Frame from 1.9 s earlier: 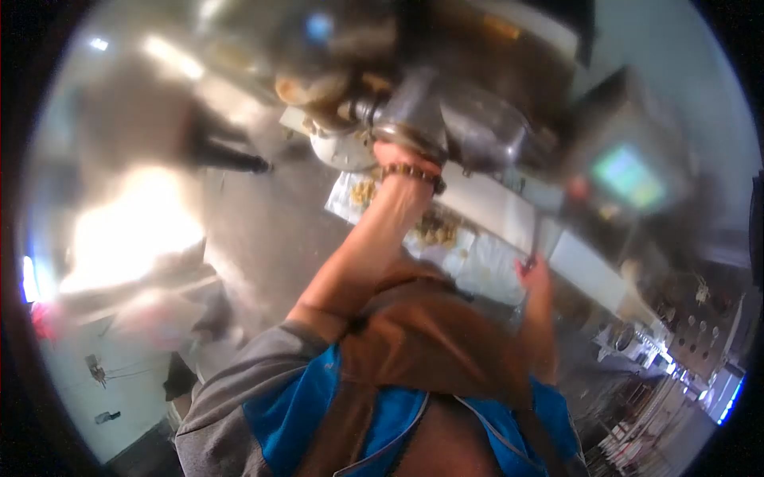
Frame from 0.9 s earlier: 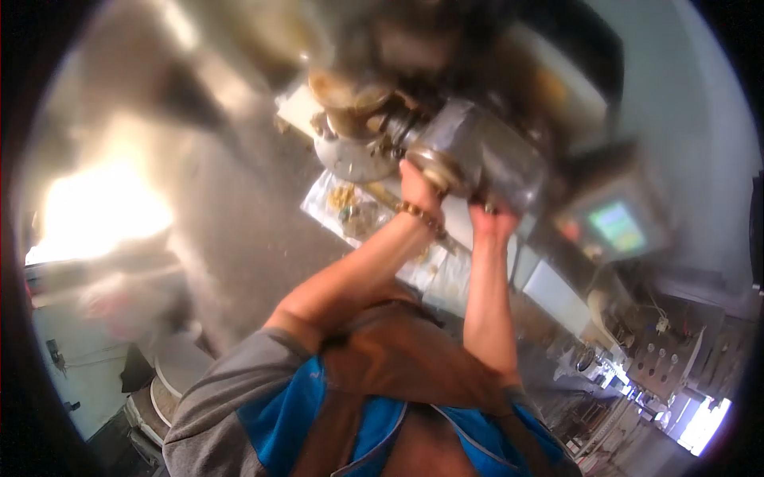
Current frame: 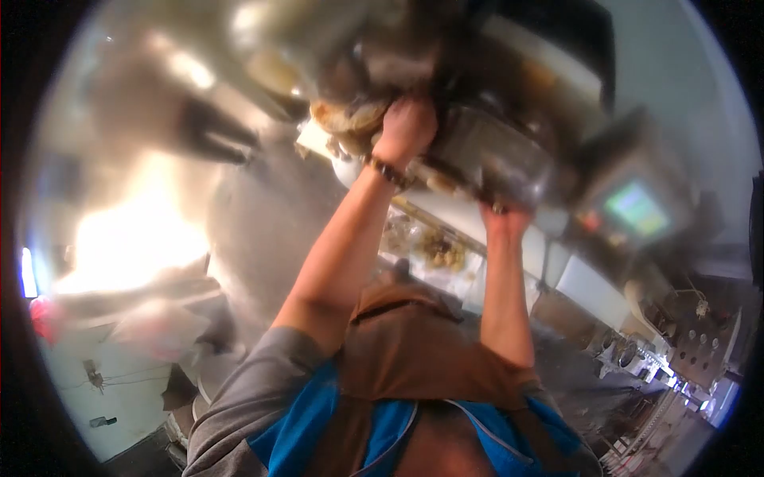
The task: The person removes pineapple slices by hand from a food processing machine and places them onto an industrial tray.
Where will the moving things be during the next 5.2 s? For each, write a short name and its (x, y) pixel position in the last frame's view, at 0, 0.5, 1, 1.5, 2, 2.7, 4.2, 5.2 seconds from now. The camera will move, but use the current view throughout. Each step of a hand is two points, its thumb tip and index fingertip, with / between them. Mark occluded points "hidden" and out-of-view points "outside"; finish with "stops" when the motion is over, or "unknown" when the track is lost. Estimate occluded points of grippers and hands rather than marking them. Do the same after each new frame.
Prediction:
left hand: (426, 109)/(426, 90) (422, 106)/(424, 91) (407, 146)/(430, 157) (420, 128)/(447, 136) (422, 133)/(433, 132) (419, 133)/(430, 131) (418, 130)/(415, 110) (418, 115)/(418, 109)
right hand: (532, 180)/(522, 165) (535, 180)/(523, 162) (535, 184)/(523, 165) (562, 177)/(542, 157) (562, 151)/(535, 143) stops

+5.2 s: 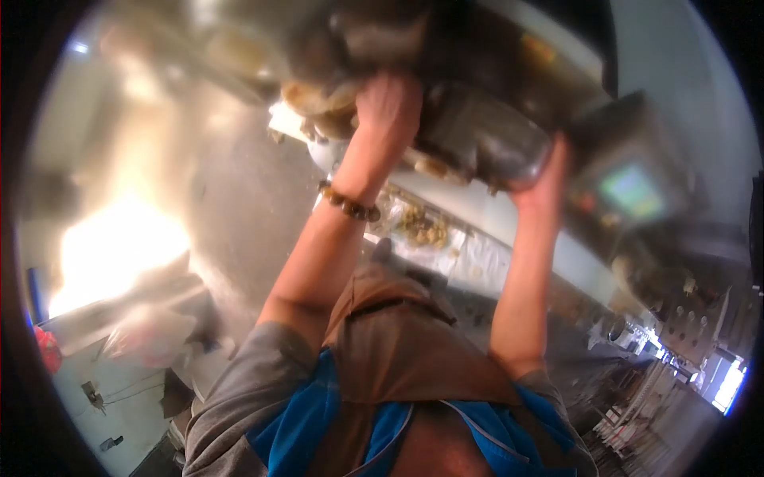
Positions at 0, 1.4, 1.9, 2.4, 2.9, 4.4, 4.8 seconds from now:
left hand: (401, 90)/(400, 83) (396, 118)/(413, 129) (403, 86)/(402, 84) (406, 75)/(406, 55) (400, 101)/(398, 81) (404, 116)/(422, 113) (405, 116)/(423, 118)

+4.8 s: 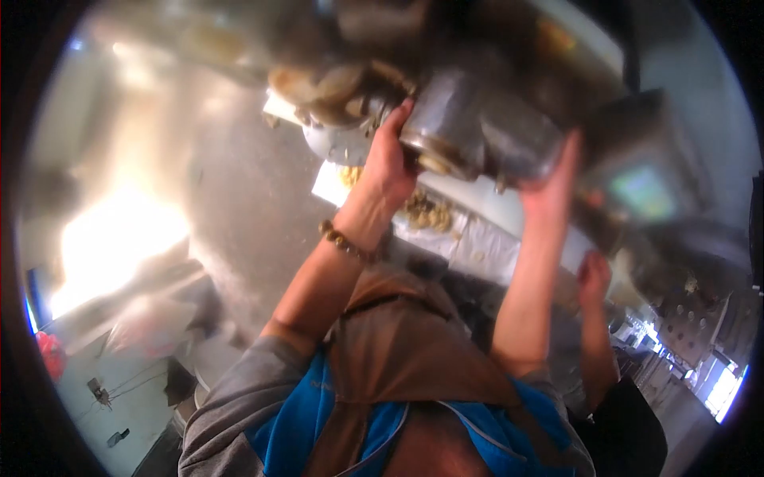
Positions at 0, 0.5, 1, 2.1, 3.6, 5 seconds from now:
stainless steel machine housing: (483, 129) (481, 130) (470, 150) (445, 277) (414, 355) (297, 341)
left hand: (406, 104)/(425, 105) (405, 103)/(426, 101) (397, 126)/(417, 124) (423, 246)/(432, 229) (397, 360)/(400, 329) (268, 339)/(278, 309)
right hand: (583, 133)/(549, 119) (574, 135)/(548, 124) (574, 151)/(540, 139) (543, 300)/(528, 281) (443, 315)/(443, 307) (345, 362)/(333, 332)

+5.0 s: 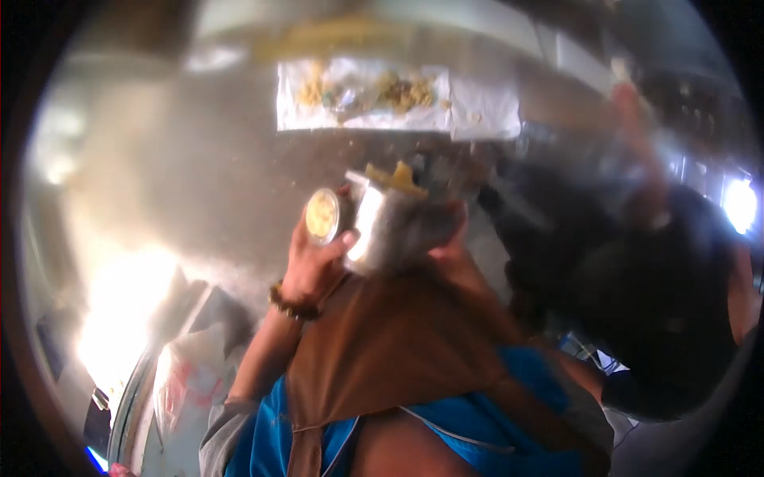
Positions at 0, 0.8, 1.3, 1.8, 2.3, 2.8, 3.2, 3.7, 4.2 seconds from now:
stainless steel machine housing: (392, 223) (547, 238) (589, 223) (537, 127) (496, 161) (485, 138) (479, 129) (479, 122) (479, 121)
left hand: (357, 235)/(343, 193) (547, 238)/(524, 207) (592, 223)/(568, 195) (515, 109)/(510, 103) (480, 150)/(474, 143) (471, 128)/(468, 124) (461, 120)/(459, 116) (460, 115)/(458, 104) (464, 114)/(464, 103)
right hand: (467, 217)/(427, 191) (585, 220)/(565, 201) (625, 214)/(610, 194) (574, 133)/(563, 122) (531, 161)/(517, 151) (508, 144)/(502, 140) (505, 133)/(503, 133) (501, 131)/(495, 123) (499, 130)/(494, 122)

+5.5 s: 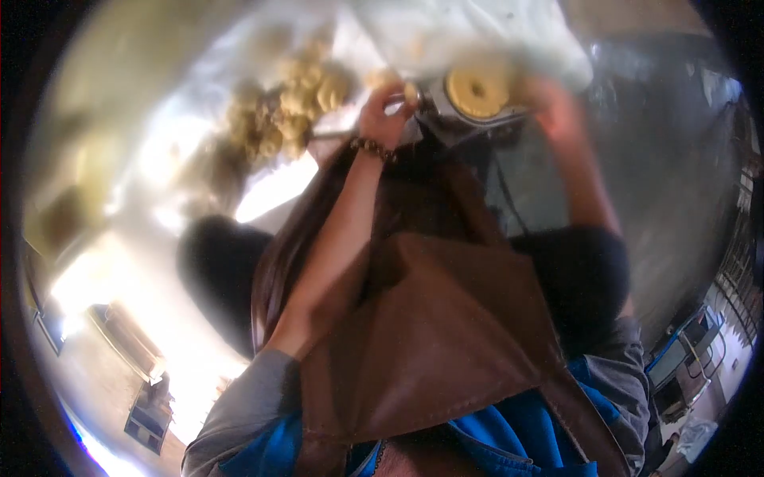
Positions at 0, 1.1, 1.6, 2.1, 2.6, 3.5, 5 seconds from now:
stainless steel machine housing: (480, 98) (489, 99) (507, 95) stops
white plastic sack: hidden (723, 378) (723, 378) (723, 378) (723, 378) (723, 378) (486, 243)
small yellow food piece: (409, 93) hidden (396, 83) (344, 65) (245, 71) hidden hidden
left hand: (412, 103)/(401, 86) (432, 96)/(414, 88) (402, 80)/(396, 76) (338, 72)/(338, 75) (266, 121)/(241, 87) outside outside
right hand: (543, 83)/(536, 78) (533, 82)/(531, 79) (580, 64)/(578, 52) (577, 37)/(571, 26) (310, 137)/(310, 72) outside (384, 325)/(400, 312)

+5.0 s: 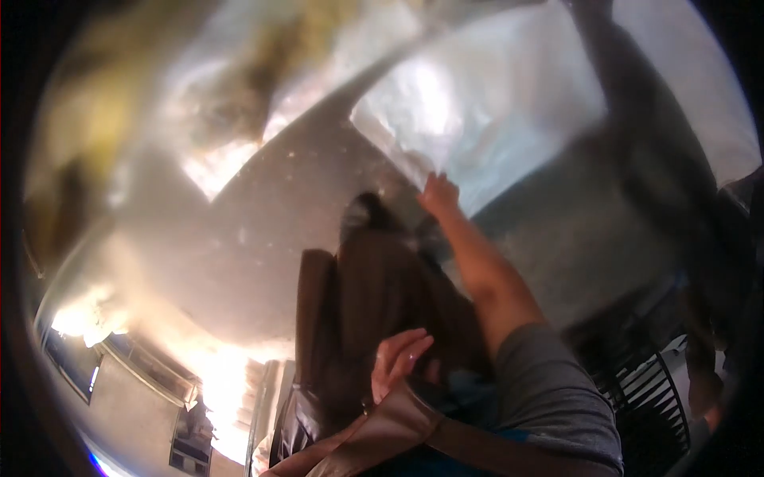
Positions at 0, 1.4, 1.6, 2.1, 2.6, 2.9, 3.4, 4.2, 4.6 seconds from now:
white plastic sack: (489, 107) (516, 100) stops
right hand: (419, 195)/(432, 179) (565, 383)/(560, 377) (545, 413)/(539, 409) (526, 435)/(523, 433) (511, 435)/(509, 430) (513, 445)/(509, 444) (526, 426)/(524, 426) (559, 427)/(557, 426) (590, 424)/(590, 421)

